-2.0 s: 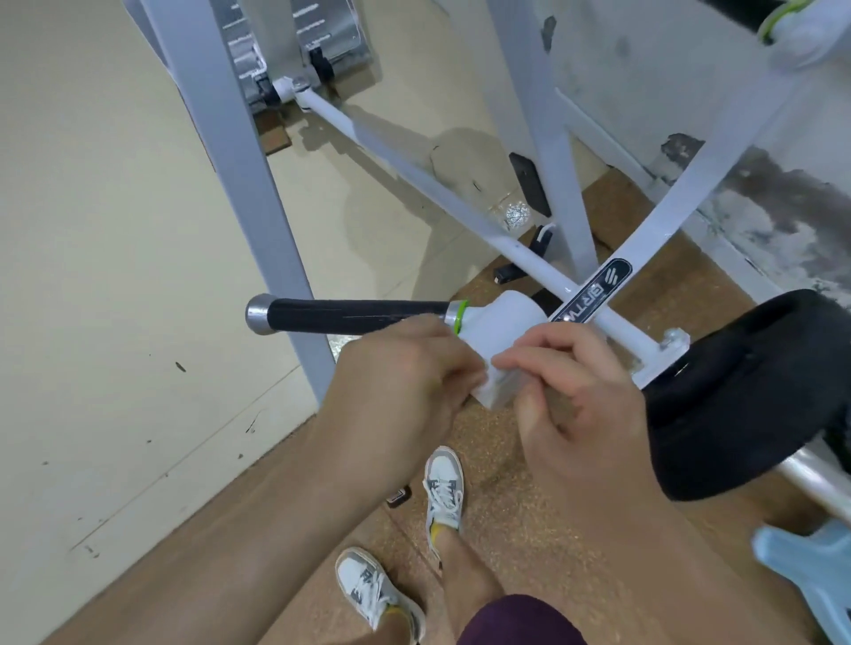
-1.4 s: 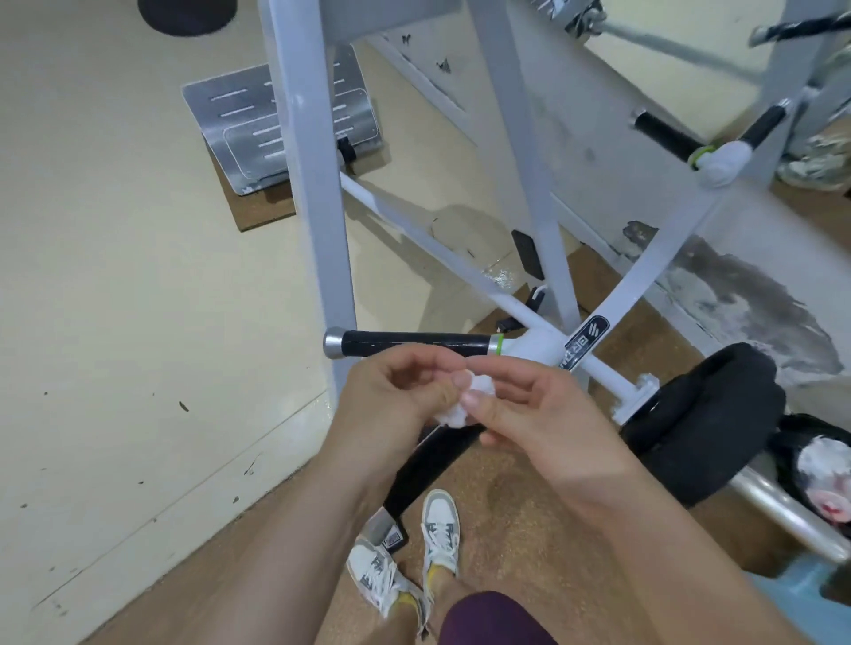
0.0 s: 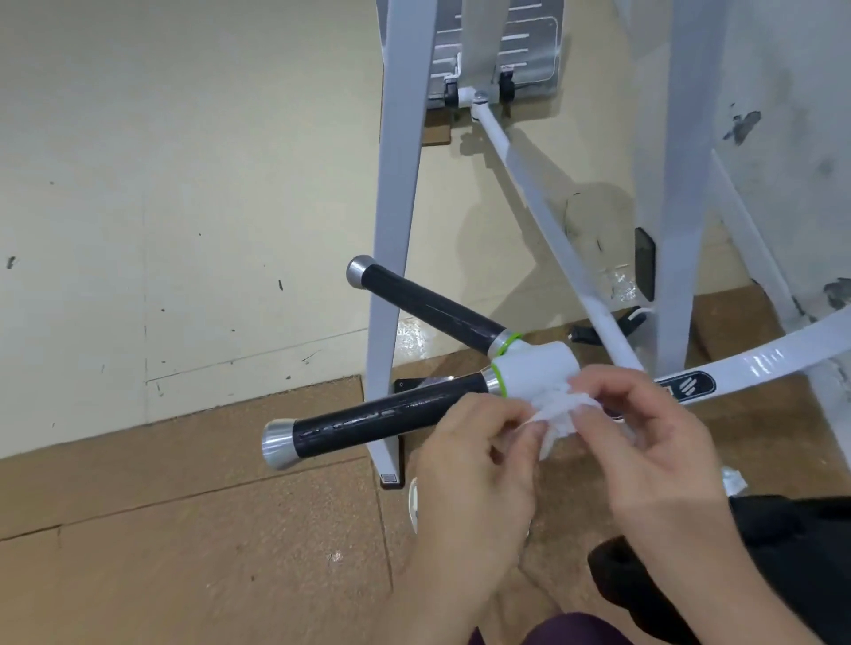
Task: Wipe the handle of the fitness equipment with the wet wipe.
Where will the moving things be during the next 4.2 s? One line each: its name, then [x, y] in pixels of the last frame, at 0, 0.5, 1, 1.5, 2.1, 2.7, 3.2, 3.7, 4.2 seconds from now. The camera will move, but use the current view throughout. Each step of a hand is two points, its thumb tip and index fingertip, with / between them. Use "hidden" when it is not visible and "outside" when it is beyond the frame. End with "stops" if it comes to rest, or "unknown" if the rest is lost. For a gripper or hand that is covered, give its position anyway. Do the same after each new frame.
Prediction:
white wet wipe: [558, 411] [496, 288] [425, 254] [366, 269] [340, 275] [371, 270] [361, 272] [405, 291] [399, 278]
left hand: [541, 423]/[547, 423] [472, 273]/[473, 299] [405, 247]/[418, 235] [367, 276]/[367, 265] [340, 285]/[341, 272] [353, 271]/[345, 257] [352, 278]/[349, 256] [356, 282]/[358, 253] [369, 283]/[380, 269]
right hand: [562, 402]/[562, 395] [517, 246]/[520, 238] [418, 216]/[409, 243] [362, 276]/[351, 262] [348, 278]/[340, 280] [375, 268]/[371, 276] [372, 275]/[366, 288] [407, 296]/[401, 306] [394, 282]/[387, 287]

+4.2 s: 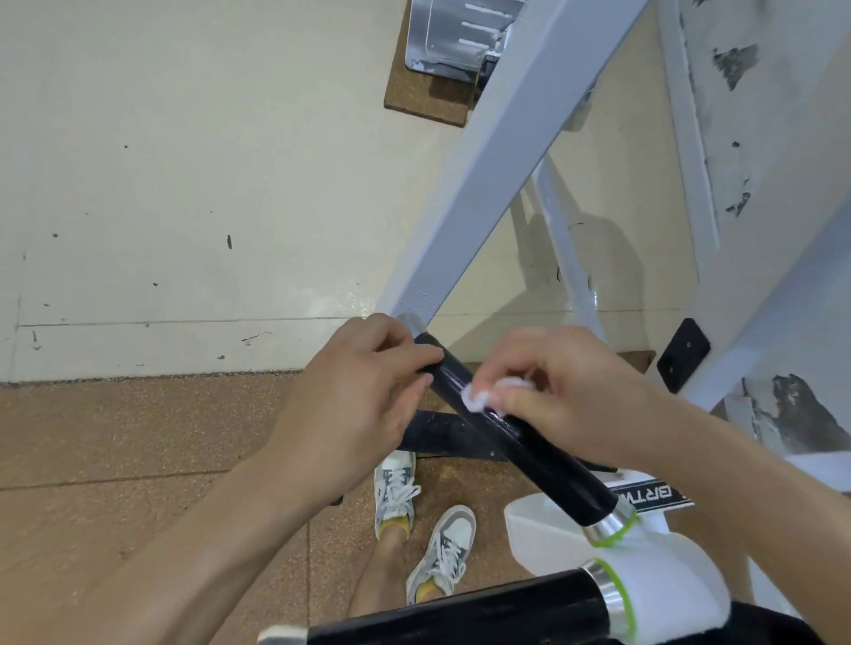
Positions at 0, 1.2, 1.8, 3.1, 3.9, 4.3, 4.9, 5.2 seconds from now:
white wet wipe: [484, 395] [566, 476] [631, 527] [411, 376] [409, 377] [441, 409] [472, 425] [528, 477]
left hand: [426, 378]/[440, 352] [508, 430]/[526, 415] [495, 442]/[523, 433] [395, 368]/[381, 376] [416, 400]/[427, 378] [442, 420]/[455, 423] [465, 426]/[479, 443] [523, 486]/[540, 523]
right hand: [473, 395]/[466, 406] [553, 461]/[550, 481] [620, 538]/[617, 555] [437, 365]/[433, 375] [531, 409]/[506, 427] [567, 430]/[547, 447] [573, 446]/[546, 460] [583, 449]/[545, 449]

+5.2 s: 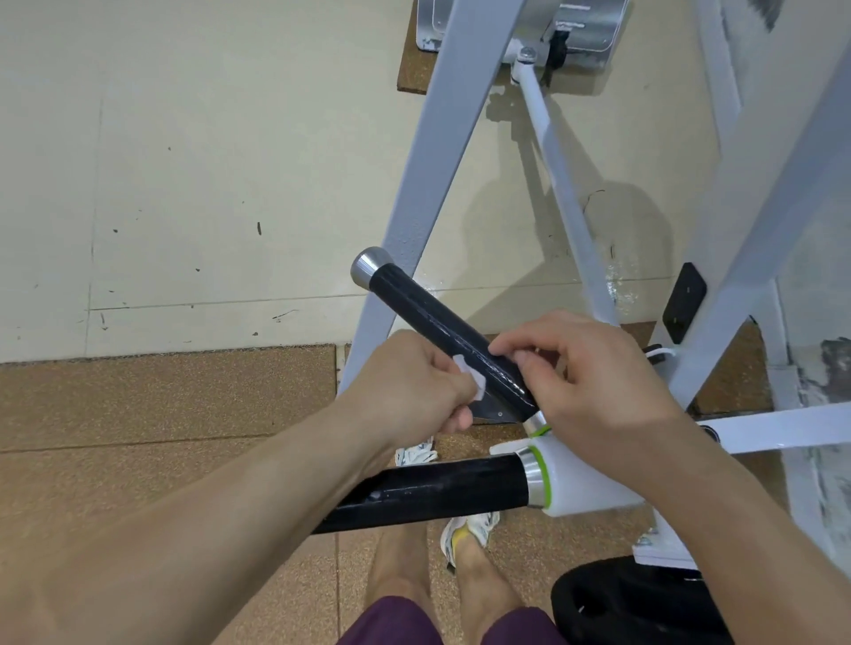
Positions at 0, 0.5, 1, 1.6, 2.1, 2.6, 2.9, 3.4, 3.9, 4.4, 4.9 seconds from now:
white wet wipe: [471, 378] [497, 404] [539, 414] [488, 423] [461, 312] [536, 246] [514, 232] [410, 263] [426, 281] [426, 276] [446, 285]
left hand: [469, 389]/[476, 414] [496, 387]/[465, 418] [533, 414]/[501, 431] [406, 399]/[442, 399] [469, 339]/[468, 305] [510, 207]/[507, 189] [533, 235]/[554, 186] [388, 281]/[407, 262] [366, 248]/[396, 235] [392, 280]/[425, 275] [454, 286]/[440, 283]
right hand: [519, 349]/[484, 351] [536, 367]/[508, 369] [542, 417]/[527, 387] [525, 404]/[513, 416] [493, 297]/[470, 302] [548, 274]/[553, 252] [538, 220]/[503, 207] [402, 271]/[394, 265] [424, 277]/[411, 269] [421, 282]/[412, 278] [440, 303]/[433, 287]

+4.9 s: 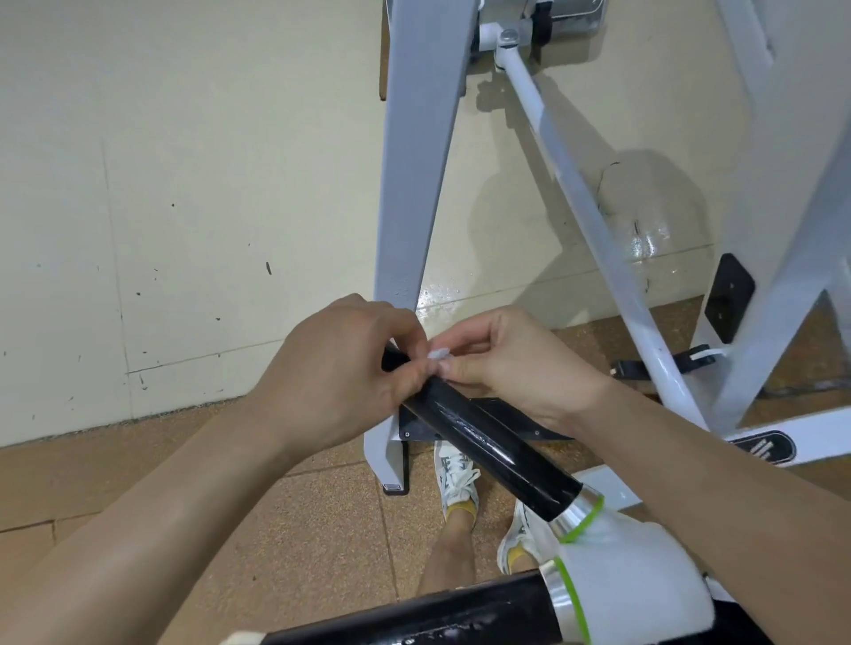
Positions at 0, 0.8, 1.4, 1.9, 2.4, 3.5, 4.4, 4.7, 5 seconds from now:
white wet wipe: [437, 356] [495, 402] [495, 391] [549, 447] [611, 491] [610, 490] outside hidden hidden
left hand: [444, 365]/[428, 362] [456, 394]/[462, 391] [499, 440]/[498, 418] [509, 452]/[514, 448] [552, 473]/[563, 474] [589, 502]/[588, 503] outside unknown
right hand: [435, 375]/[423, 363] [492, 412]/[478, 404] [491, 405]/[475, 406] [558, 450]/[539, 448] [618, 504]/[604, 491] [610, 489]/[617, 493] outside unknown

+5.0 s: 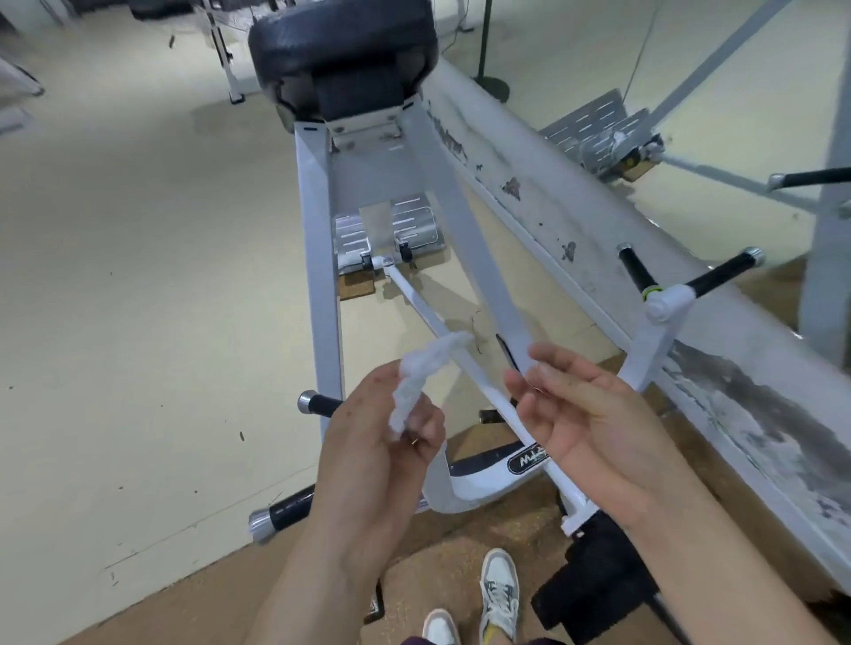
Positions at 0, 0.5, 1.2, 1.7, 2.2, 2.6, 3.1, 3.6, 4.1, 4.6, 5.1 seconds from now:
white wet wipe: [419, 371] [550, 536] [850, 412] [773, 294] [717, 289] [755, 307] [717, 281] [702, 286] [696, 271] [696, 283] [704, 276]
left hand: [423, 375]/[433, 376] [522, 540]/[488, 590] [850, 370]/outside [753, 269]/[759, 289] [730, 284]/[715, 302] [757, 297]/[754, 308] [702, 273]/[710, 273] [688, 283]/[691, 274] [715, 265]/[714, 265] [701, 276]/[697, 279] [701, 278]/[720, 264]
right hand: [533, 373]/[521, 351] [550, 503]/[539, 492] outside [807, 300]/[767, 302] [719, 288]/[705, 280] [756, 305]/[778, 305] [708, 281]/[705, 273] [696, 278]/[690, 283] [700, 277]/[691, 275] [696, 286]/[700, 275] [692, 277]/[698, 265]

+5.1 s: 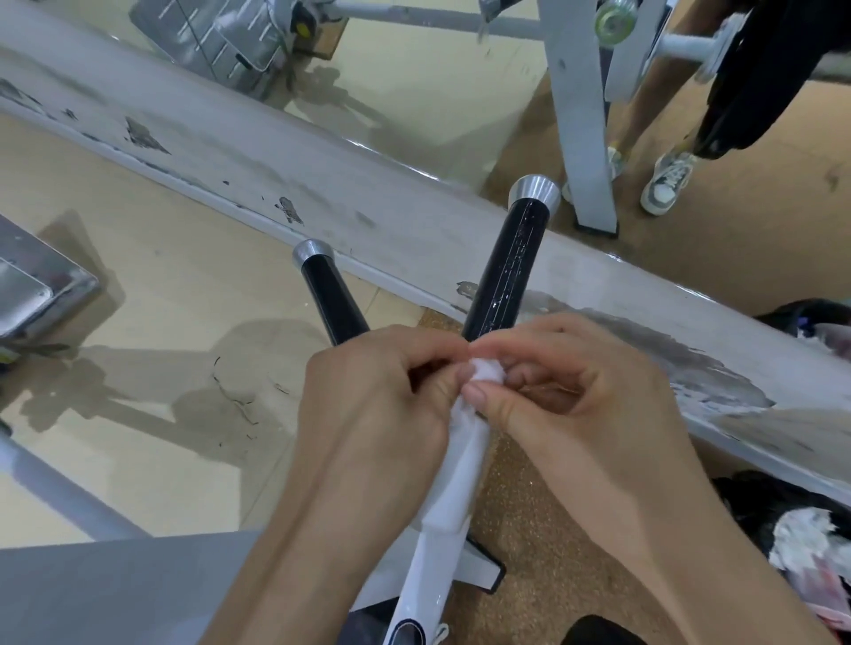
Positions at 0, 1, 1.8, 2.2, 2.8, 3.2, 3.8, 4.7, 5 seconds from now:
white wet wipe: [484, 376] [480, 376] [501, 323] [489, 346] [500, 310] [511, 264] [518, 246] [535, 204] [537, 186]
left hand: [477, 366]/[510, 333] [479, 383]/[503, 367] [476, 370]/[488, 359] [499, 368]/[490, 360] [508, 371]/[499, 337] [514, 360]/[495, 335] [519, 338]/[504, 322] [523, 304]/[505, 301] [534, 283]/[512, 271]
right hand: [457, 390]/[453, 350] [480, 383]/[466, 374] [489, 316]/[479, 319] [484, 338]/[467, 341] [497, 310]/[481, 312] [508, 265]/[494, 265] [515, 250]/[501, 248] [530, 204]/[523, 197] [538, 185]/[528, 182]

